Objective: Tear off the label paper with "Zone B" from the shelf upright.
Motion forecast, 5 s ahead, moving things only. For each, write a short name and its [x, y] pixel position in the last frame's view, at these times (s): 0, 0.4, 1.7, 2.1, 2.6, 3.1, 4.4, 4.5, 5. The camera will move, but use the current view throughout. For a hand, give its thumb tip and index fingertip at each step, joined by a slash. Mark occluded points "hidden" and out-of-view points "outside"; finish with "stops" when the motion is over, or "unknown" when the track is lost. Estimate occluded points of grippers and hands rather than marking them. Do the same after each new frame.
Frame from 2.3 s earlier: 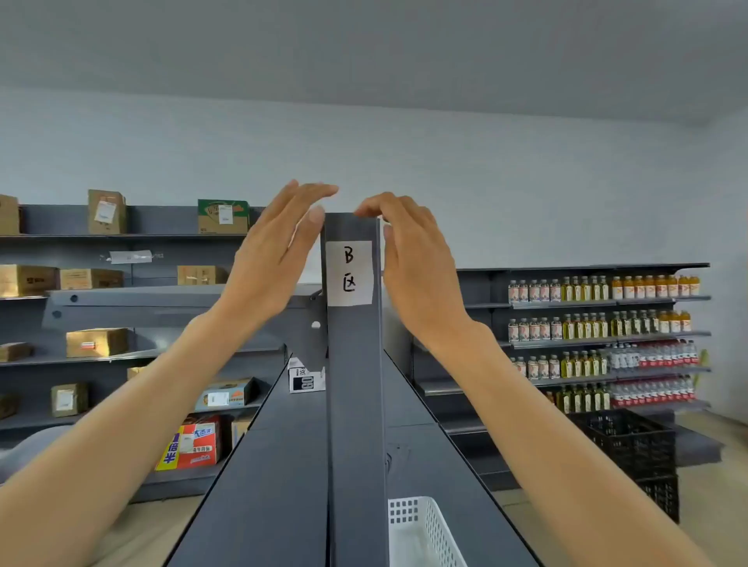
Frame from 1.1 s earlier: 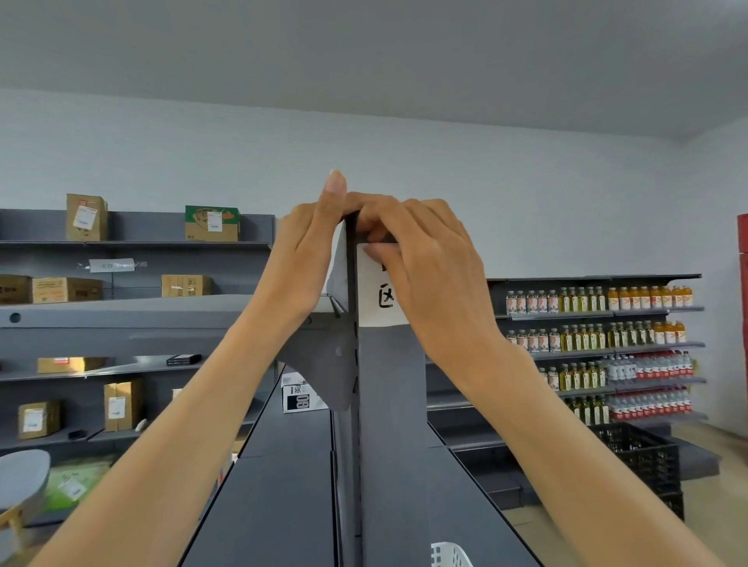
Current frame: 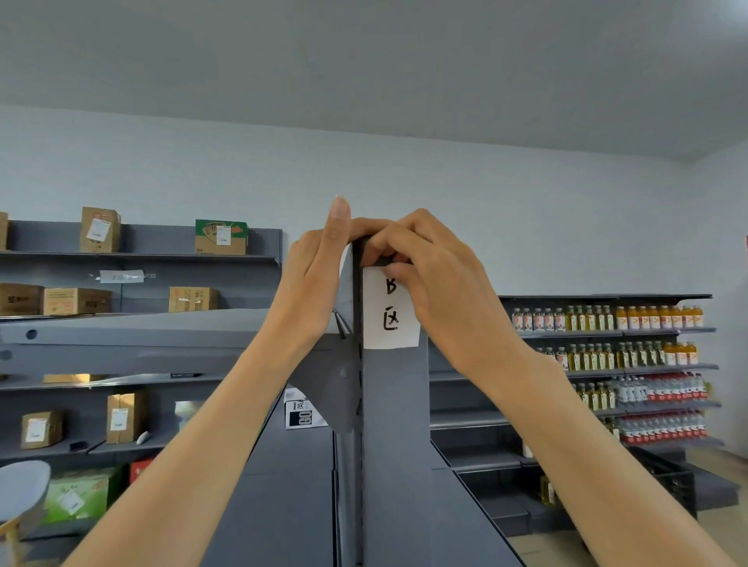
white paper label marked B区: [389, 309] [389, 309] [391, 308] [391, 308] [392, 307] [390, 308] [394, 365] [400, 370] [449, 363]
left hand: [337, 203]/[399, 228] [334, 204]/[397, 229] [329, 202]/[398, 227] [328, 204]/[398, 227] [329, 205]/[400, 228] [330, 204]/[398, 227] [334, 196]/[400, 232] [333, 196]/[402, 233] [392, 247]/[411, 210]
right hand: [397, 267]/[368, 256] [396, 266]/[367, 254] [466, 283]/[426, 235] [460, 281]/[423, 245] [436, 266]/[424, 237] [415, 278]/[424, 258] [454, 379]/[437, 355] [461, 378]/[449, 352] [484, 343]/[500, 311]

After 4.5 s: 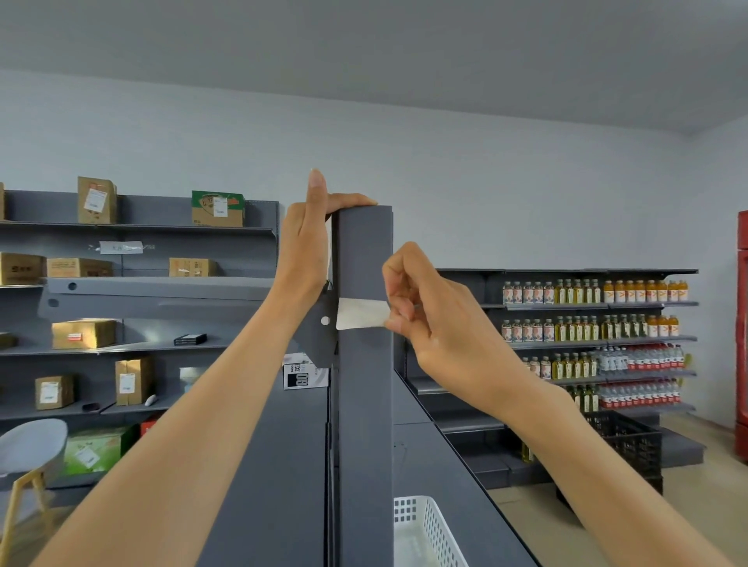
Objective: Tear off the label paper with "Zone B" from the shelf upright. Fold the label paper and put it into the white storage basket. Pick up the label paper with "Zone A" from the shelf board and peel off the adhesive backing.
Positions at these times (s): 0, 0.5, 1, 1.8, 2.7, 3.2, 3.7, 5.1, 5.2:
white paper label marked B区: [362, 313] [395, 306] [392, 361] [420, 515] [485, 538] [458, 538] hidden hidden hidden
left hand: [311, 176]/[372, 207] [355, 218]/[374, 188] [375, 372]/[392, 372] [421, 508]/[411, 473] [482, 518]/[491, 513] [460, 524]/[483, 538] [451, 558]/[453, 527] outside outside
right hand: [409, 320]/[393, 297] [422, 291]/[427, 266] [419, 347]/[428, 325] [433, 515]/[431, 482] [483, 522]/[490, 525] [466, 556]/[464, 532] [462, 517]/[448, 537] outside outside

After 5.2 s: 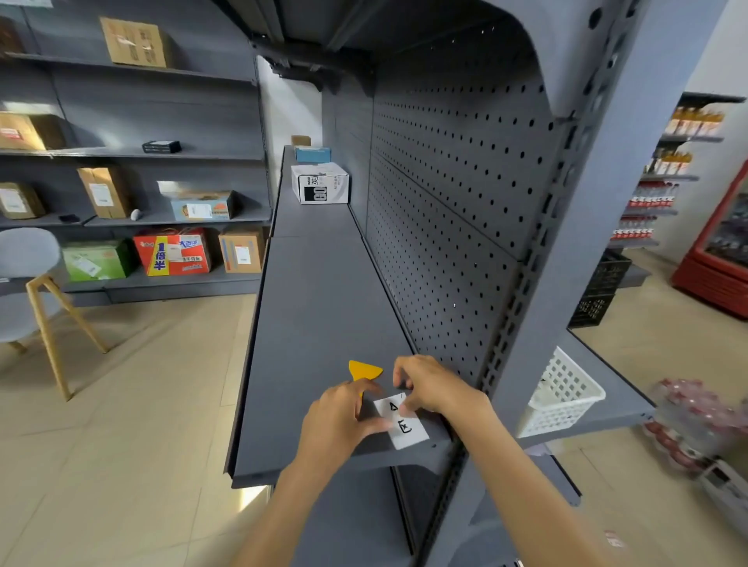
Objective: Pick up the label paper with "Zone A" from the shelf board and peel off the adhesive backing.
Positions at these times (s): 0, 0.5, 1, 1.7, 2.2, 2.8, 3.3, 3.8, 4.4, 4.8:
white paper label marked A区: [401, 421] [401, 422] [396, 419] [483, 431] [641, 430] outside outside outside [733, 435] [716, 435]
left hand: [393, 419]/[381, 390] [394, 422]/[380, 394] [392, 409]/[391, 379] [495, 385]/[490, 398] [644, 377]/[634, 384] outside/[718, 383] [729, 374]/[723, 383] [727, 375]/[710, 380] [719, 382]/[699, 389] [702, 379]/[686, 371]
right hand: [406, 412]/[399, 387] [404, 411]/[401, 390] [400, 409]/[404, 389] [479, 411]/[501, 387] [617, 405]/[646, 390] [731, 394]/[738, 382] [747, 390]/outside outside [739, 364]/[715, 383] [703, 373]/[712, 388]

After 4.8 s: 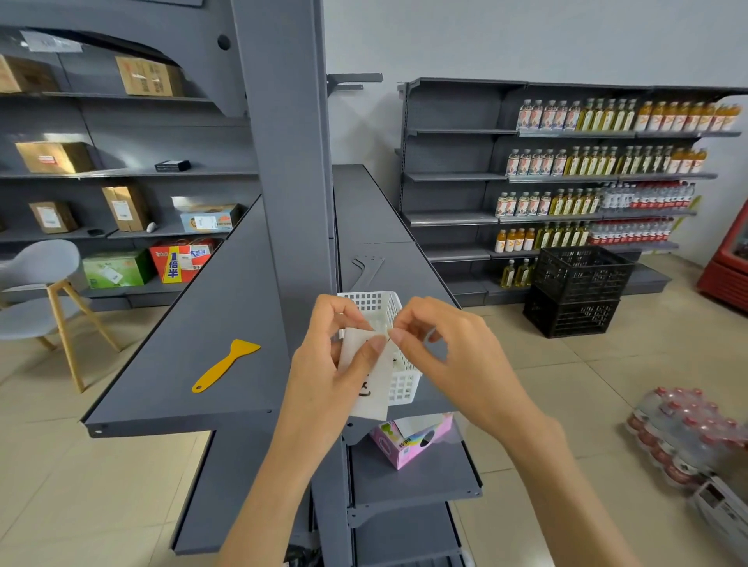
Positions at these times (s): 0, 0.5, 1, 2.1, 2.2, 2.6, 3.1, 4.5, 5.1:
white paper label marked A区: [368, 375] [368, 371] [366, 362] hidden hidden [401, 385] [397, 386] [425, 326] [431, 324]
left hand: [384, 332]/[365, 324] [387, 340]/[384, 344] [383, 340]/[383, 342] [395, 347]/[404, 341] [396, 345]/[403, 348] [395, 348]/[400, 354] [394, 347]/[397, 349] [393, 351]/[397, 356] [403, 353]/[412, 356]
right hand: [392, 329]/[399, 342] [397, 334]/[397, 353] [395, 336]/[392, 350] [410, 337]/[410, 346] [411, 340]/[412, 349] [412, 338]/[412, 351] [406, 340]/[409, 350] [427, 333]/[421, 321] [429, 330]/[424, 313]

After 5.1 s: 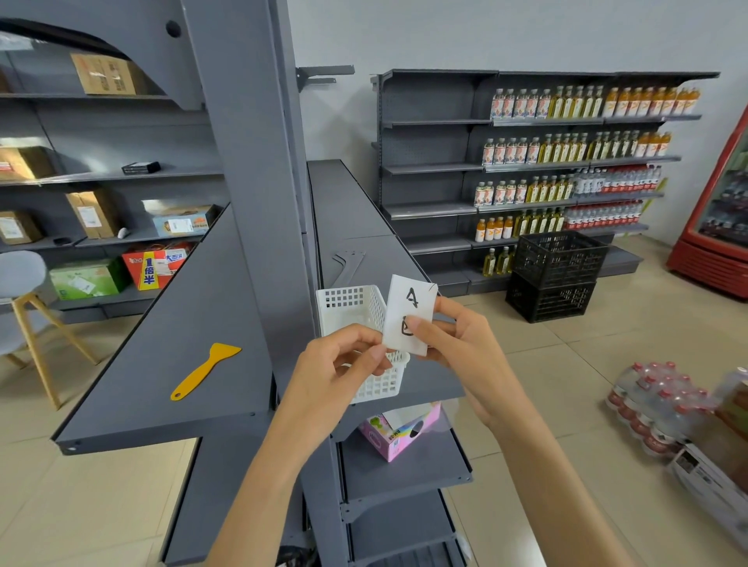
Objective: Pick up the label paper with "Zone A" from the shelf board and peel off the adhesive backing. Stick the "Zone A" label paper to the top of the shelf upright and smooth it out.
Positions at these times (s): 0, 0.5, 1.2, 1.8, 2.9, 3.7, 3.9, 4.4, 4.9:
white paper label marked A区: [410, 314] [407, 319] [385, 340] [394, 322] [436, 309] [363, 253] [296, 184] [169, 46] outside
translucent label backing sheet: hidden hidden hidden [374, 303] [369, 319] [340, 338] [340, 338] hidden hidden
left hand: [383, 346]/[392, 348] [378, 346]/[390, 357] [377, 330]/[380, 348] [365, 317]/[372, 332] [366, 316]/[364, 305] [352, 246]/[356, 252] [284, 161]/[288, 172] outside/[150, 13] outside
right hand: [408, 321]/[402, 304] [405, 321]/[405, 303] [392, 319]/[397, 341] [413, 320]/[406, 344] [469, 302]/[461, 320] [385, 281]/[383, 269] [325, 223]/[333, 174] outside/[197, 4] outside

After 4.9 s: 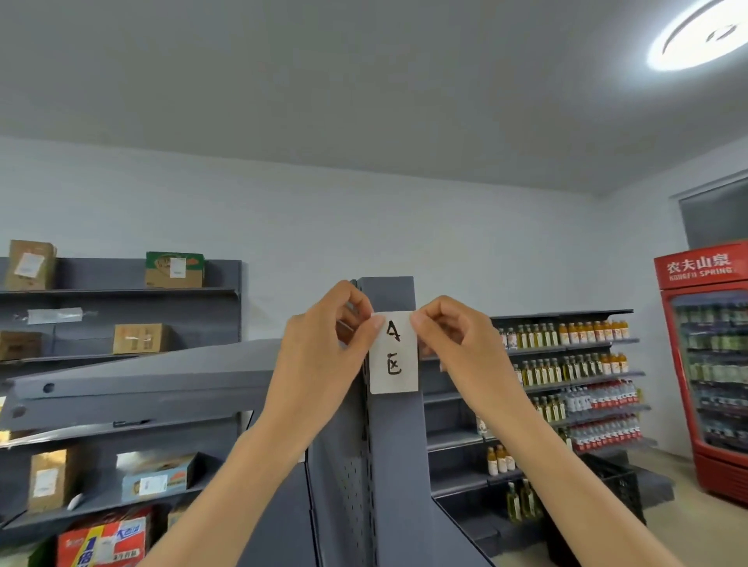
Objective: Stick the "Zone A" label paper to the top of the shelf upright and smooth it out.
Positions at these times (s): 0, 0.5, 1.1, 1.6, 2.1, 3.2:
white paper label marked A区: [394, 352] [392, 350] [393, 346] [373, 318] [374, 320] [394, 348]
left hand: [378, 312]/[370, 318] [382, 311]/[370, 316] [405, 371]/[376, 349] [396, 379]/[392, 319] [403, 367]/[393, 311] [373, 410]/[365, 350]
right hand: [413, 312]/[415, 332] [405, 317]/[415, 331] [392, 375]/[419, 359] [383, 377]/[393, 303] [384, 378]/[398, 308] [439, 356]/[454, 296]

